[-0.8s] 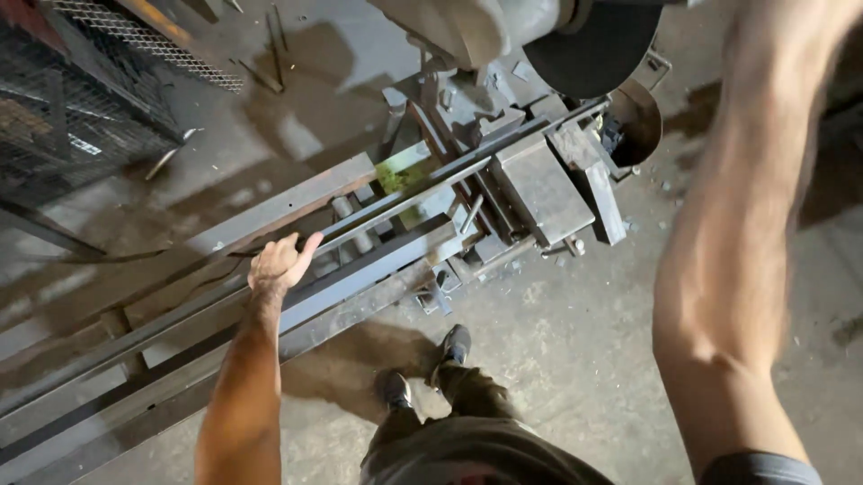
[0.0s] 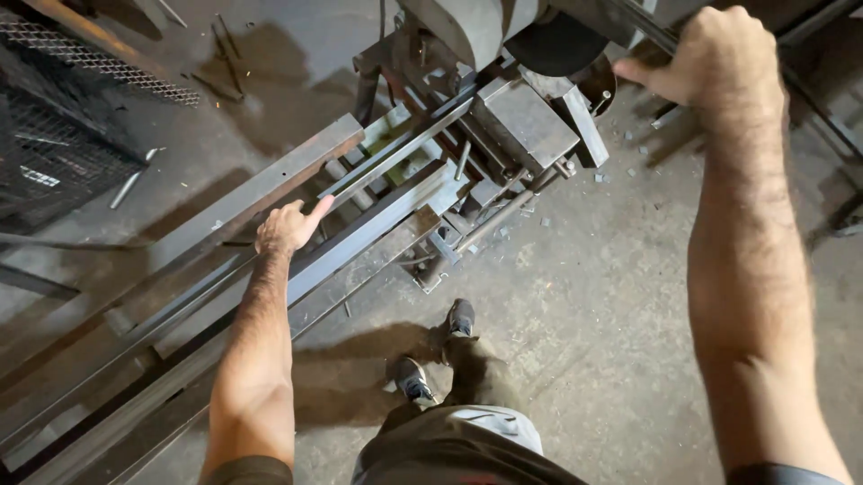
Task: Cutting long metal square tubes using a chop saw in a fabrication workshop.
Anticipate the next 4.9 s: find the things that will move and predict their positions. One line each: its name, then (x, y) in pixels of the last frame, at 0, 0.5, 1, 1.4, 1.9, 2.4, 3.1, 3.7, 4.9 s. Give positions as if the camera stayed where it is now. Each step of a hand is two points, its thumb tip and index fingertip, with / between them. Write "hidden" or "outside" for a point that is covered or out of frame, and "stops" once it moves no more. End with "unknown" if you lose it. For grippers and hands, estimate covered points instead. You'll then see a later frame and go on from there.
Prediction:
right hand: (625, 74)/(693, 37) (627, 87)/(691, 50) (632, 85)/(687, 56) (630, 82)/(685, 53) (621, 84)/(693, 69) (621, 91)/(689, 90) (622, 99)/(687, 105) (625, 98)/(685, 103) (619, 109)/(677, 110)

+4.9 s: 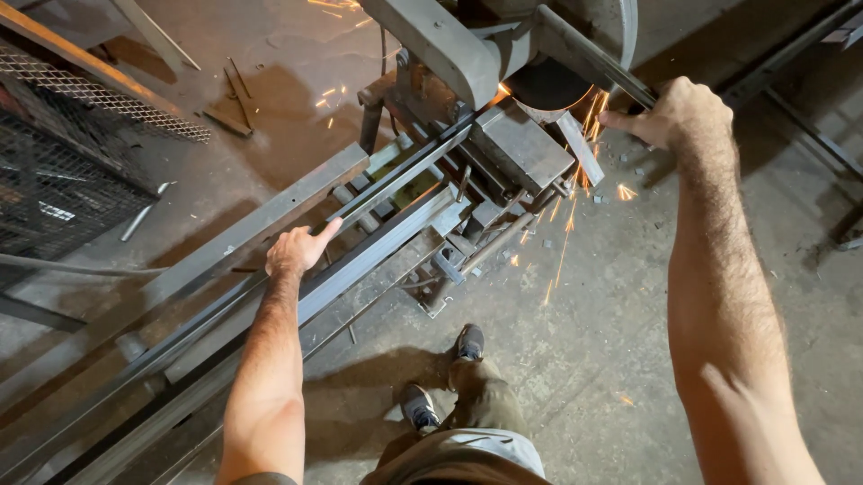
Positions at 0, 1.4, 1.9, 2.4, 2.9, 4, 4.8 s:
right hand: (602, 129)/(656, 127) (601, 134)/(651, 130) (601, 137)/(661, 133) (598, 137)/(658, 137) (602, 139)/(659, 138) (606, 148)/(659, 151) (605, 152)/(657, 138)

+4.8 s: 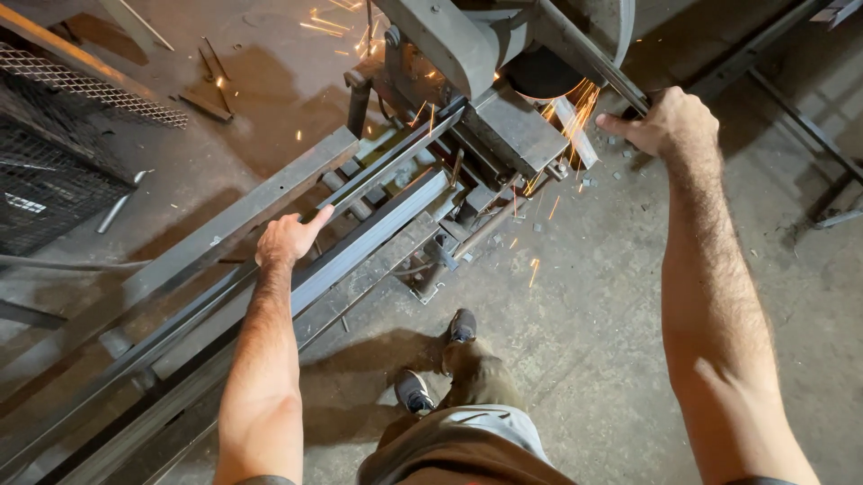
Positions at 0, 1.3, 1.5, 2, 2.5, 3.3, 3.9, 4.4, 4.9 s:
long steel square tube: (243, 275) (244, 276) (244, 276) (246, 275) (245, 276) (244, 277) (240, 278) (238, 281) (182, 334)
chop saw head with handle: (533, 35) (532, 39) (534, 39) (536, 40) (534, 40) (532, 44) (523, 29) outside outside
left hand: (332, 211)/(296, 215) (333, 212)/(299, 218) (334, 211)/(298, 217) (334, 212)/(297, 217) (334, 212)/(297, 217) (333, 211)/(297, 217) (330, 213)/(294, 218) (328, 219)/(290, 224) (266, 282)/(232, 267)
right hand: (598, 130)/(650, 115) (596, 135)/(646, 113) (597, 138)/(646, 111) (595, 137)/(641, 117) (593, 139)/(634, 121) (593, 139)/(632, 130) (608, 121)/(640, 105) unknown

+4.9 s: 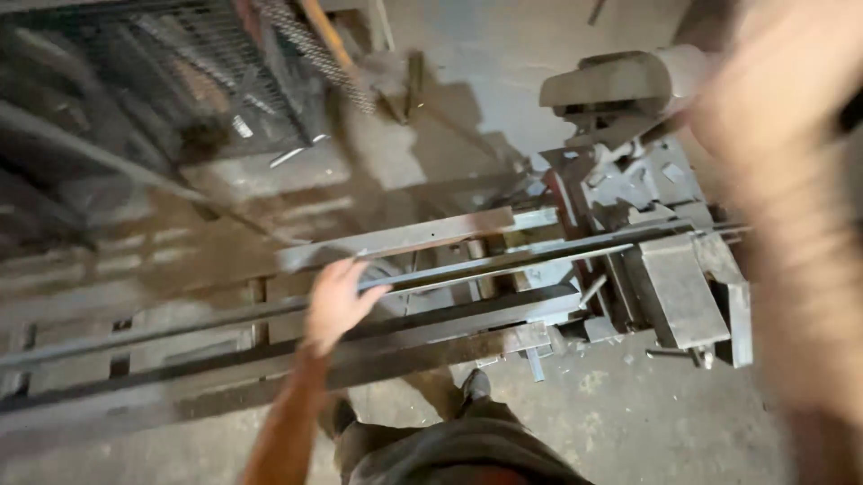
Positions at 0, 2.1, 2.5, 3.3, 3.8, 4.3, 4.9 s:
long steel square tube: (303, 302) outside outside outside outside outside outside
left hand: (384, 291)/(363, 264) outside outside outside outside outside outside

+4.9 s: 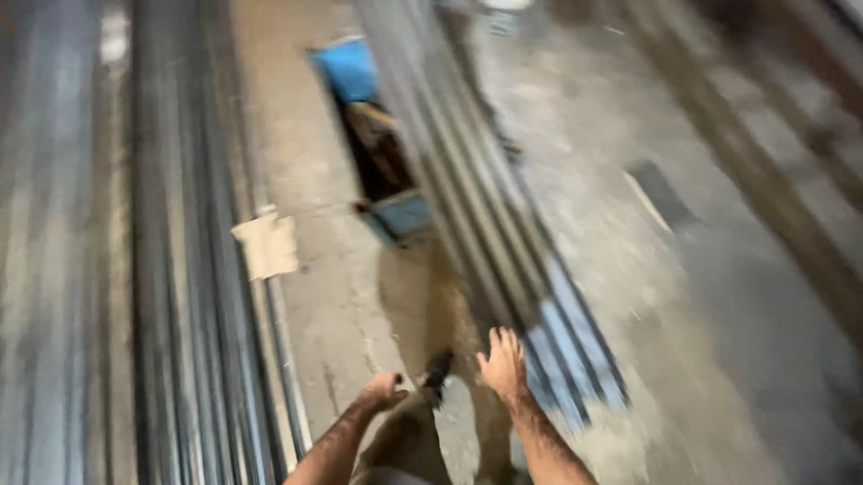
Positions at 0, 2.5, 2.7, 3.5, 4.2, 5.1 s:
long steel square tube: hidden (787, 319) (819, 324) (784, 387) (817, 403) outside
right hand: (477, 353)/(493, 327) (777, 298)/(803, 324) (836, 335)/outside outside outside unknown

